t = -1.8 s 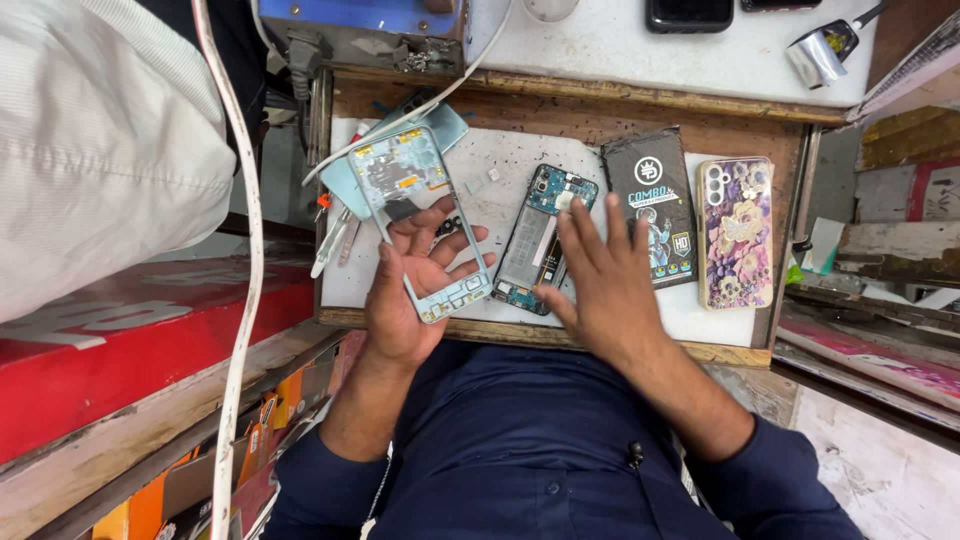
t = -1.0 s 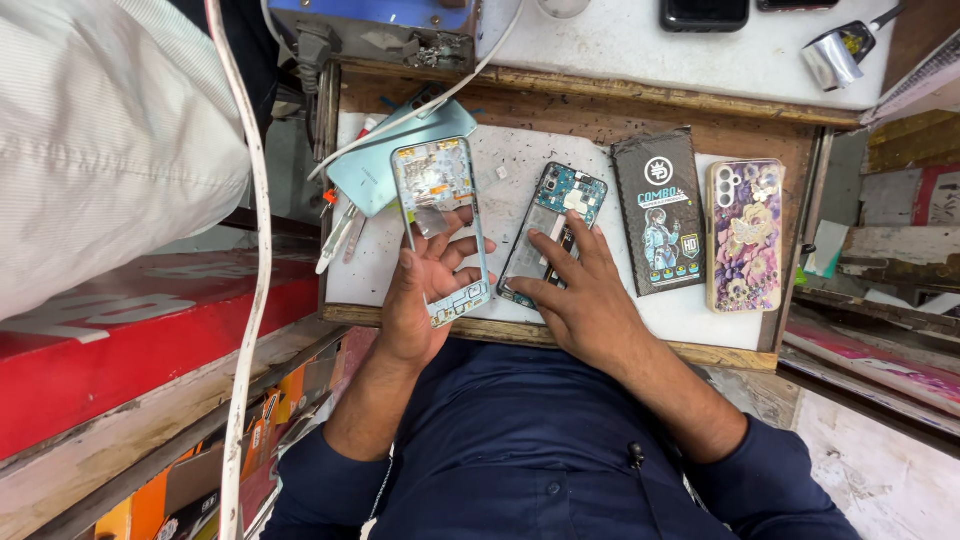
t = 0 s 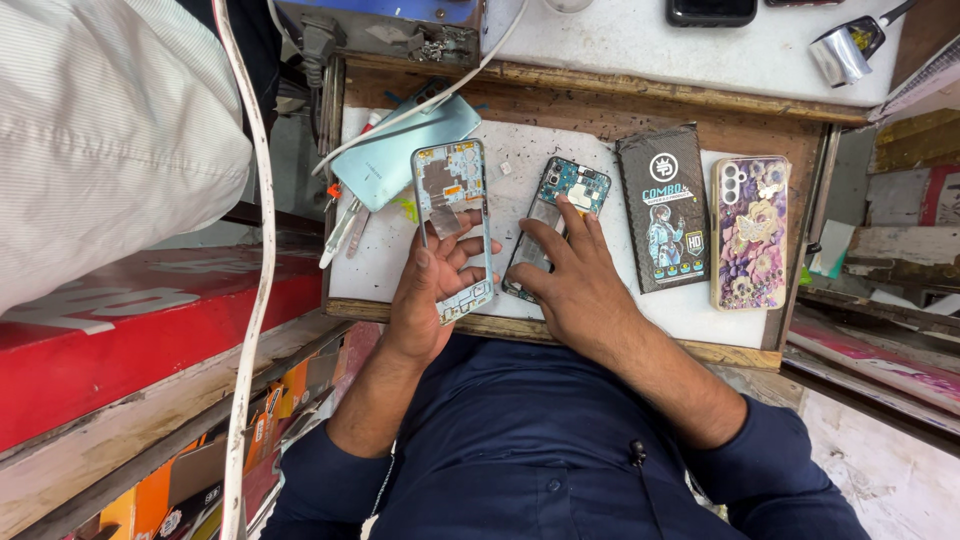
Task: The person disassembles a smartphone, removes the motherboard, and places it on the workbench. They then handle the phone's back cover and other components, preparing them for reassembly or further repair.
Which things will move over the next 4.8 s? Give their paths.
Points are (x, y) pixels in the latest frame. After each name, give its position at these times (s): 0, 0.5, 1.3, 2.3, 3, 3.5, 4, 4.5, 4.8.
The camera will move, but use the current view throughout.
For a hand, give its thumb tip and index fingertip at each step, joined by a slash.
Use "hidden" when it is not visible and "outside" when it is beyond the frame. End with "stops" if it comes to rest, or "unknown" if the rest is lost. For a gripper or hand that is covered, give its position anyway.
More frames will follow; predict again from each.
light blue phone midframe: (453, 229) (457, 229) (459, 232) (467, 234) (510, 234) (607, 198) (599, 200) (588, 197) (580, 197)
left hand: (416, 254)/(466, 214) (422, 252)/(468, 213) (427, 255)/(467, 213) (416, 247)/(469, 202) (459, 232)/(523, 213) (496, 254)/(495, 234) (509, 298)/(511, 279) stops
right hand: (538, 288)/(514, 277) (531, 292)/(514, 279) (527, 292)/(512, 280) (545, 296)/(520, 284) (574, 290)/(580, 239) (619, 246)/(619, 222) (608, 247)/(610, 223) (601, 239)/(600, 214) (596, 236)/(594, 209)

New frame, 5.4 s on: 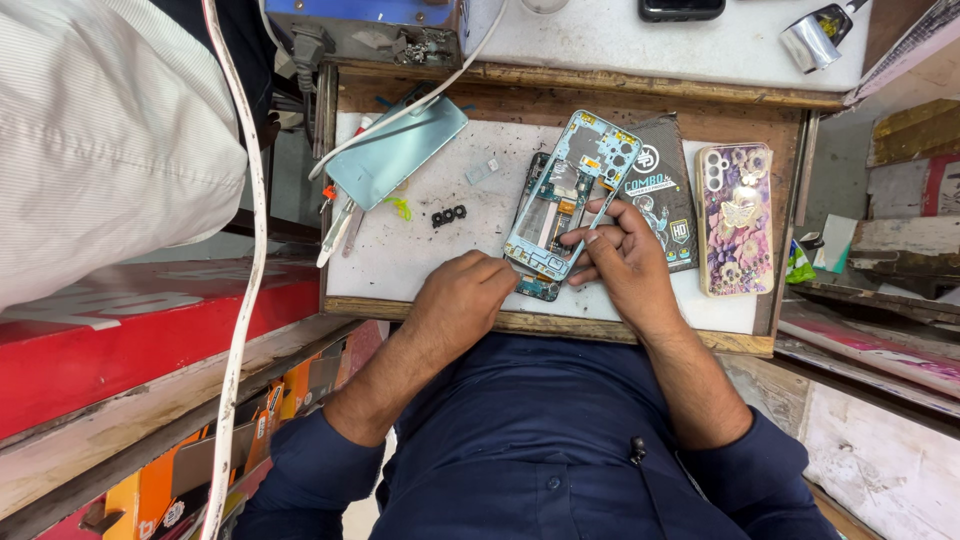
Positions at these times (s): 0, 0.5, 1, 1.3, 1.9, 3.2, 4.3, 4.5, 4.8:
light blue phone midframe: (573, 195) (573, 198) (571, 200) (567, 201) (570, 199) (574, 200) (512, 237) stops
left hand: (504, 290)/(511, 281) (530, 278)/(531, 253) (554, 279)/(546, 268) (527, 279)/(548, 263) (533, 278)/(555, 259) (546, 272)/(552, 233) (455, 266)/(513, 242) (456, 265)/(521, 247) (461, 268)/(531, 263)
right hand: (591, 231)/(588, 208) (593, 232)/(588, 210) (589, 237)/(585, 213) (586, 238)/(582, 212) (589, 236)/(584, 210) (586, 242)/(585, 217) (521, 310)/(536, 222) stops

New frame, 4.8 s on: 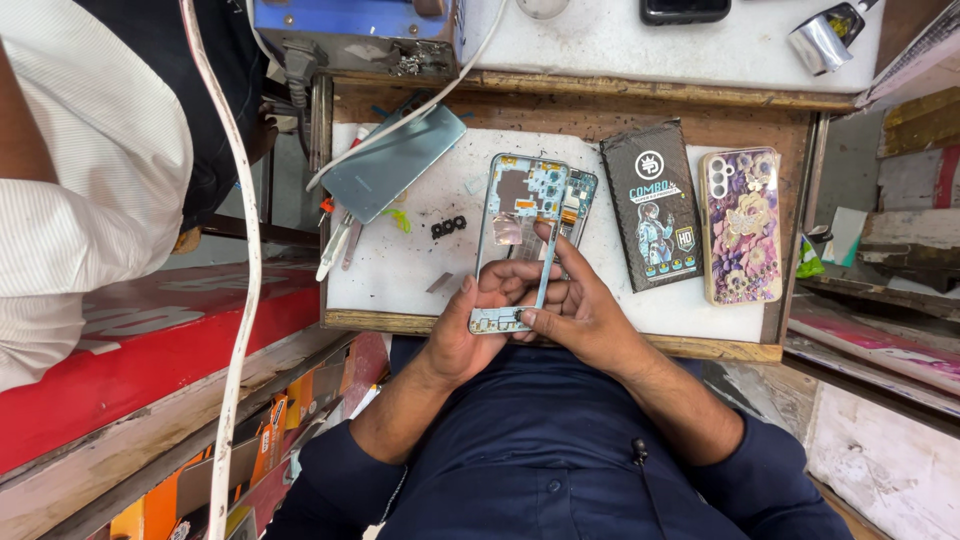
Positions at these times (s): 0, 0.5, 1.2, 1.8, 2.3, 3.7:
light blue phone midframe: (519, 245) (476, 216) (479, 209) (484, 218) (509, 215) (567, 242)
opened smartphone with exposed circuit board: (549, 237) (549, 237) (544, 230) (550, 229) (552, 229) (570, 245)
left hand: (462, 276)/(534, 269) (449, 259)/(485, 225) (455, 240)/(481, 212) (454, 248)/(484, 221) (494, 252)/(504, 224) (534, 260)/(522, 218)
right hand: (528, 315)/(542, 226) (583, 296)/(588, 249) (587, 255)/(616, 199) (576, 243)/(578, 197) (577, 245)/(584, 196) (605, 233)/(571, 213)

